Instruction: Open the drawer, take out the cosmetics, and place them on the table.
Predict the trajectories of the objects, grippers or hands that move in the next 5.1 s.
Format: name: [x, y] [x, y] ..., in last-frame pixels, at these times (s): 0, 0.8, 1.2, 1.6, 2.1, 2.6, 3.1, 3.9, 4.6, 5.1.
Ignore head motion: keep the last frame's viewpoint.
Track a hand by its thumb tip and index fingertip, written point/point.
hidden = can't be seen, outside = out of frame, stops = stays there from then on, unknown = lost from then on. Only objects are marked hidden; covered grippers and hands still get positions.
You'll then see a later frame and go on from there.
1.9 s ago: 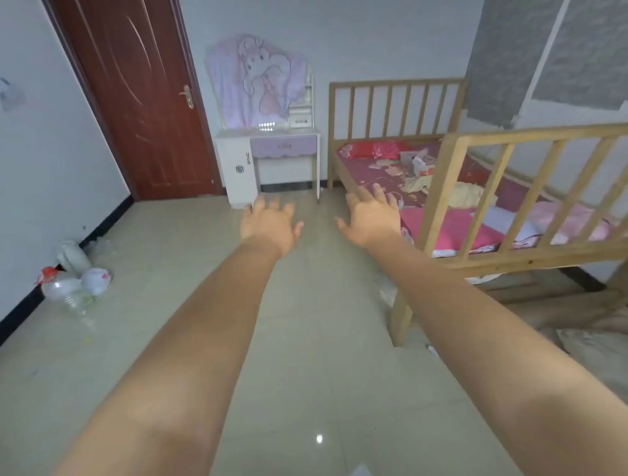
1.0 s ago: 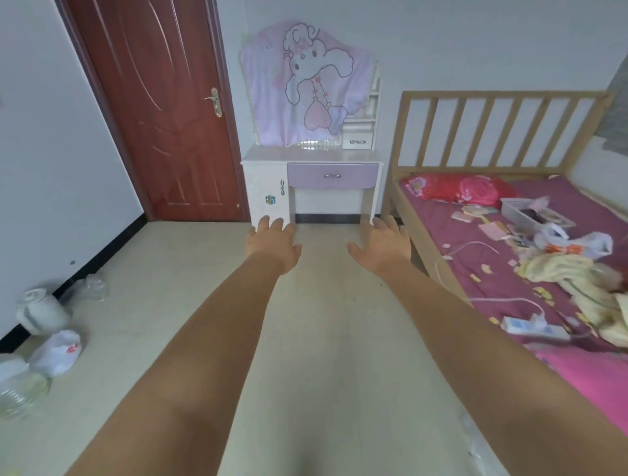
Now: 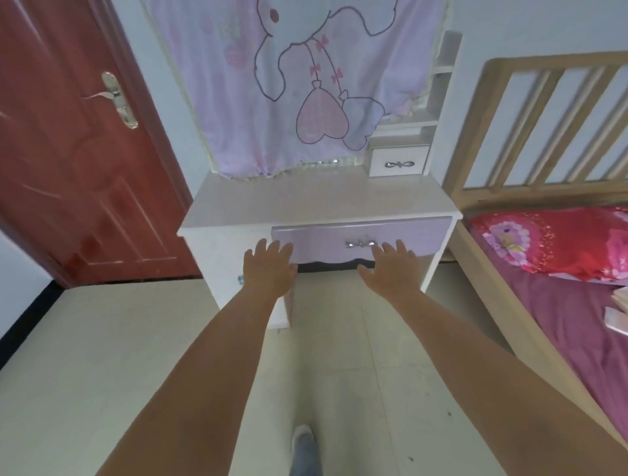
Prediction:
purple-fronted vanity drawer: [360, 241] [365, 255] [368, 263] [370, 271] [372, 284] [380, 300] stops
dark rectangular makeup case: hidden hidden [308, 243] [308, 243] [308, 243] [308, 254] [288, 232] [199, 216] [196, 220] [196, 220]
rounded pink compact: hidden hidden [332, 235] [332, 235] [332, 235] [330, 248] [308, 231] [224, 215] stops
square mirrored box with ring print: hidden hidden hidden [313, 260] [313, 260] [313, 260] [313, 260] [315, 266] [317, 271] [288, 228]
clear false eyelash tray: hidden hidden [342, 242] [342, 242] [342, 242] [342, 242] [342, 242] [340, 252] [338, 260] [320, 218]
left hand: [293, 260]/[288, 241] [311, 239]/[309, 228] [300, 264]/[303, 254] [302, 284]/[307, 272] [301, 293]/[307, 283] [303, 266]/[309, 249] [288, 249]/[281, 241] [209, 223]/[197, 215] [315, 274]/[318, 268] [291, 233]/[281, 231]
right hand: [362, 264]/[373, 244] [355, 267]/[358, 259] [358, 282]/[362, 276] [371, 270]/[374, 263] [374, 285]/[373, 275] [330, 262]/[335, 247] [307, 247]/[309, 234] [221, 225]/[224, 210] [340, 270]/[340, 254] [324, 218]/[327, 218]

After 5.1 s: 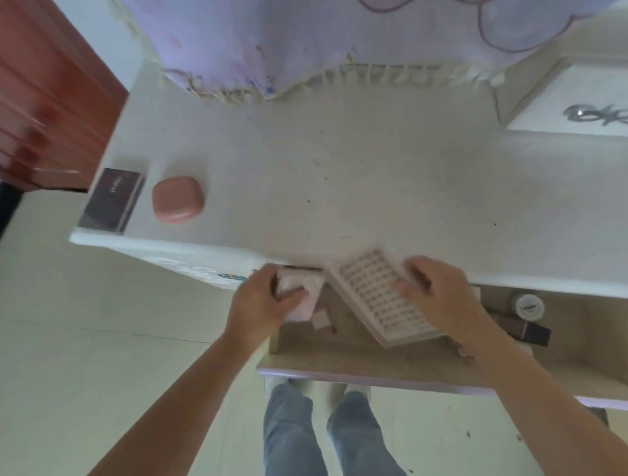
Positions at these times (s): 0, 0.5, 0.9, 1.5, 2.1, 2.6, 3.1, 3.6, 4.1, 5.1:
dark rectangular makeup case: [112, 200] [112, 200] [112, 200] [123, 195] [121, 201] [133, 201] stops
rounded pink compact: [178, 198] [178, 198] [178, 198] [179, 201] [191, 203] [186, 201] stops
square mirrored box with ring print: [299, 292] [235, 200] [234, 211] stops
clear false eyelash tray: [383, 296] [315, 212] [296, 215] [305, 218] stops
tiny clear case with white powder: [321, 319] [321, 319] [321, 319] [321, 319] [321, 319] [337, 294] [357, 264] [380, 229] [380, 233] [373, 230]
small square mauve eyeshadow case: [374, 327] [374, 327] [374, 327] [374, 327] [374, 327] [374, 327] [378, 323] [444, 236] [422, 235] [425, 233]
tan contour palette: [333, 280] [333, 280] [333, 280] [333, 280] [333, 280] [333, 280] [333, 280] [333, 280] [333, 280] [348, 313]
white oval cosmetic bottle: [463, 300] [463, 300] [463, 300] [463, 300] [463, 300] [463, 300] [463, 300] [463, 300] [463, 300] [438, 306]
left hand: [306, 288]/[283, 289] [244, 192]/[217, 179] [233, 197]/[226, 190] [117, 221]/[110, 198] [117, 218]/[139, 185] [336, 325]/[330, 302] [331, 324]/[325, 299] [386, 237]/[383, 199] [387, 244]/[385, 208] [347, 320]/[357, 292]
right hand: [389, 274]/[396, 272] [302, 185]/[301, 173] [296, 192]/[292, 178] [169, 226]/[163, 180] [191, 215]/[198, 181] [426, 342]/[426, 326] [383, 328]/[377, 305] [439, 257]/[442, 216] [423, 251]/[413, 217] [421, 312]/[450, 298]

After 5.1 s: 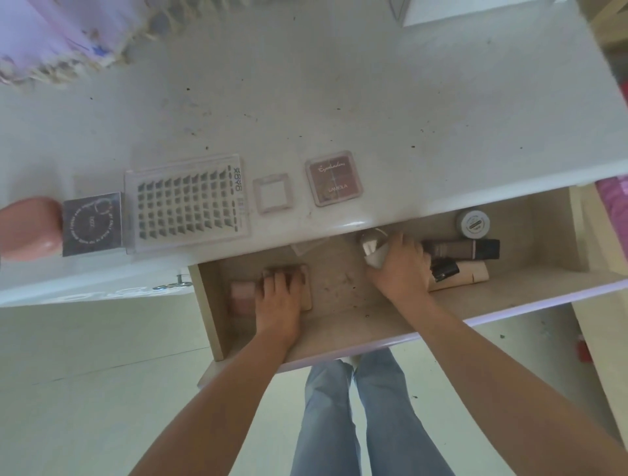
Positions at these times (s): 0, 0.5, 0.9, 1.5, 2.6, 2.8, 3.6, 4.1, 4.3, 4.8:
tan contour palette: [291, 289] [349, 287] [413, 157] [412, 157] [403, 158] stops
white oval cosmetic bottle: [380, 251] [432, 245] [497, 149] [468, 139] [481, 142] stops
small pink blush case: [244, 297] [244, 297] [244, 297] [244, 297] [228, 305] [275, 278] [545, 125] [535, 134] [529, 131] [529, 131]
clear pale eyeshadow palette: [311, 246] [311, 246] hidden hidden [305, 265] [314, 282] [617, 111] [589, 121] [595, 118] [595, 118]
dark brown foundation bottle: [463, 249] [463, 249] [463, 249] [463, 249] [463, 249] [463, 249] [463, 249] [463, 249] [463, 249] [440, 249]
left hand: [291, 297]/[295, 263] [358, 322]/[341, 263] [408, 220]/[388, 163] [436, 189]/[403, 134] [250, 310]/[255, 282] [249, 311]/[254, 284] [547, 137]/[540, 91] [547, 158]/[531, 122] [495, 246]/[475, 251] [378, 280]/[348, 252]
right hand: [365, 263]/[391, 239] [406, 264]/[436, 237] [471, 162]/[505, 133] [448, 147]/[477, 124] [296, 287]/[313, 248] [308, 308]/[324, 263] [583, 135]/[623, 84] [567, 140]/[596, 100] [578, 193]/[568, 188] [475, 283]/[465, 259]

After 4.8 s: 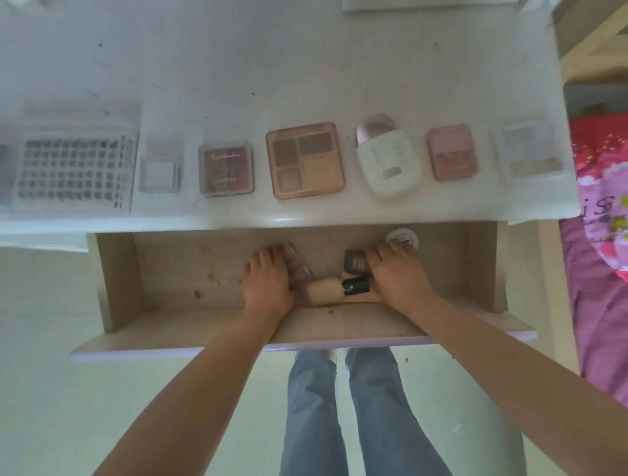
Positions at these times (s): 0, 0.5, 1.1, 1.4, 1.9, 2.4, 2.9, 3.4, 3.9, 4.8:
dark nine-pan eyeshadow palette: [292, 265] [324, 255] [422, 67] [430, 62] [437, 58] [428, 55] stops
dark brown foundation bottle: [365, 261] [426, 260] [530, 48] [506, 51] [503, 51] [506, 43] stops
beige foundation bottle with black cap: [336, 290] [336, 290] [336, 290] [336, 290] [336, 290] [337, 289] [338, 288] [329, 278] [335, 220] [339, 42]
small round white jar: [402, 239] [402, 239] [402, 239] [402, 239] [402, 239] [402, 239] [405, 257] [425, 278] [450, 198] [381, 39]
left hand: [297, 281]/[272, 247] [329, 285]/[310, 203] [410, 104]/[409, 36] [417, 94]/[422, 30] [423, 94]/[433, 25] [325, 294]/[326, 281] [328, 294]/[322, 275] [321, 284]/[314, 268] [358, 240]/[337, 205] [352, 51]/[322, 45]
right hand: [390, 304]/[385, 277] [450, 304]/[455, 259] [533, 65]/[498, 21] [526, 52]/[468, 59] [523, 69]/[472, 62] [406, 272]/[391, 251] [398, 260]/[402, 238] [406, 290]/[417, 261] [423, 238]/[445, 182] [384, 65]/[389, 40]

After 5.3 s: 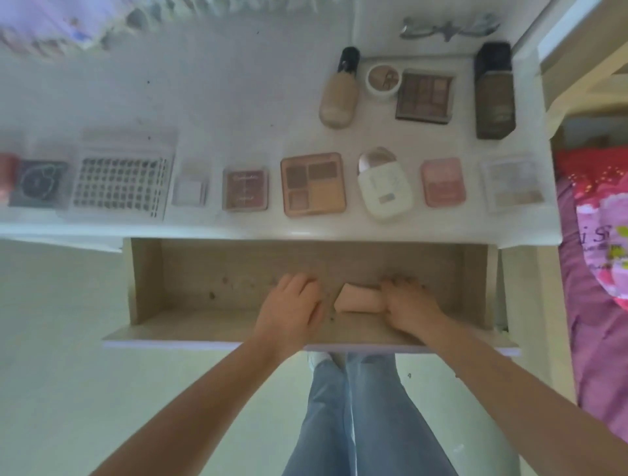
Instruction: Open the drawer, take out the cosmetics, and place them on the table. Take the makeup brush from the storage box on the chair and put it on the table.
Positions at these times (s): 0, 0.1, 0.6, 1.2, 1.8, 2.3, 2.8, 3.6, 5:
purple-fronted vanity drawer: [311, 296] [311, 296] [311, 296] [311, 296] [311, 296] [305, 290] [298, 280] [281, 262] hidden
peach cosmetic tube: [364, 299] [364, 298] [356, 288] [293, 100] [288, 107] [288, 107] [288, 107] [288, 107] hidden
left hand: [323, 298]/[317, 296] [307, 316]/[303, 309] [303, 311]/[294, 320] [251, 179]/[233, 154] [276, 227]/[252, 194] [287, 342]/[268, 286] [279, 294]/[236, 241] [235, 262]/[200, 222] unknown
right hand: [385, 301]/[378, 276] [388, 301]/[385, 286] [363, 296]/[367, 285] [285, 67]/[297, 70] [303, 120]/[305, 103] [376, 359]/[358, 291] [368, 317]/[372, 242] [269, 245]/[264, 190] unknown

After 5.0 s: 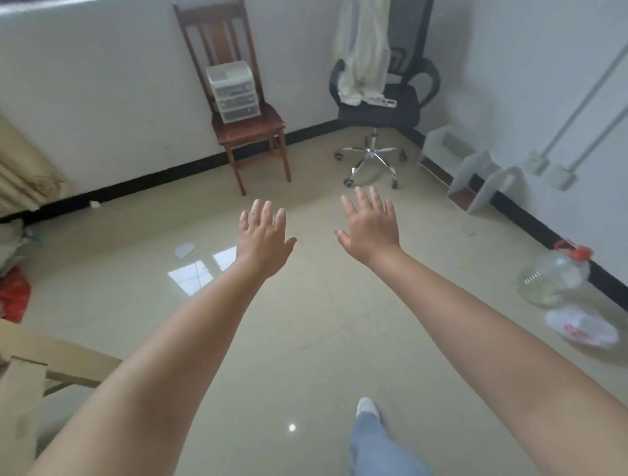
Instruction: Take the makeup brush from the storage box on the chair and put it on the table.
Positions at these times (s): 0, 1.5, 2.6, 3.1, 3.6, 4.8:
clear plastic storage box drawer: [235, 92] [235, 92] [241, 107] [240, 103] stops
bunch of slim makeup brushes: hidden hidden [239, 95] [239, 95] [239, 102] [258, 93]
left hand: [291, 236]/[277, 205] [214, 68]/[208, 66] [215, 87]/[213, 82] [222, 104]/[220, 109] [218, 105]/[220, 108] [237, 107]/[238, 103]
right hand: [337, 227]/[345, 193] [237, 65]/[239, 59] [242, 107]/[242, 106] [241, 94]/[241, 94] [243, 103]/[242, 103] [254, 100]/[253, 97]

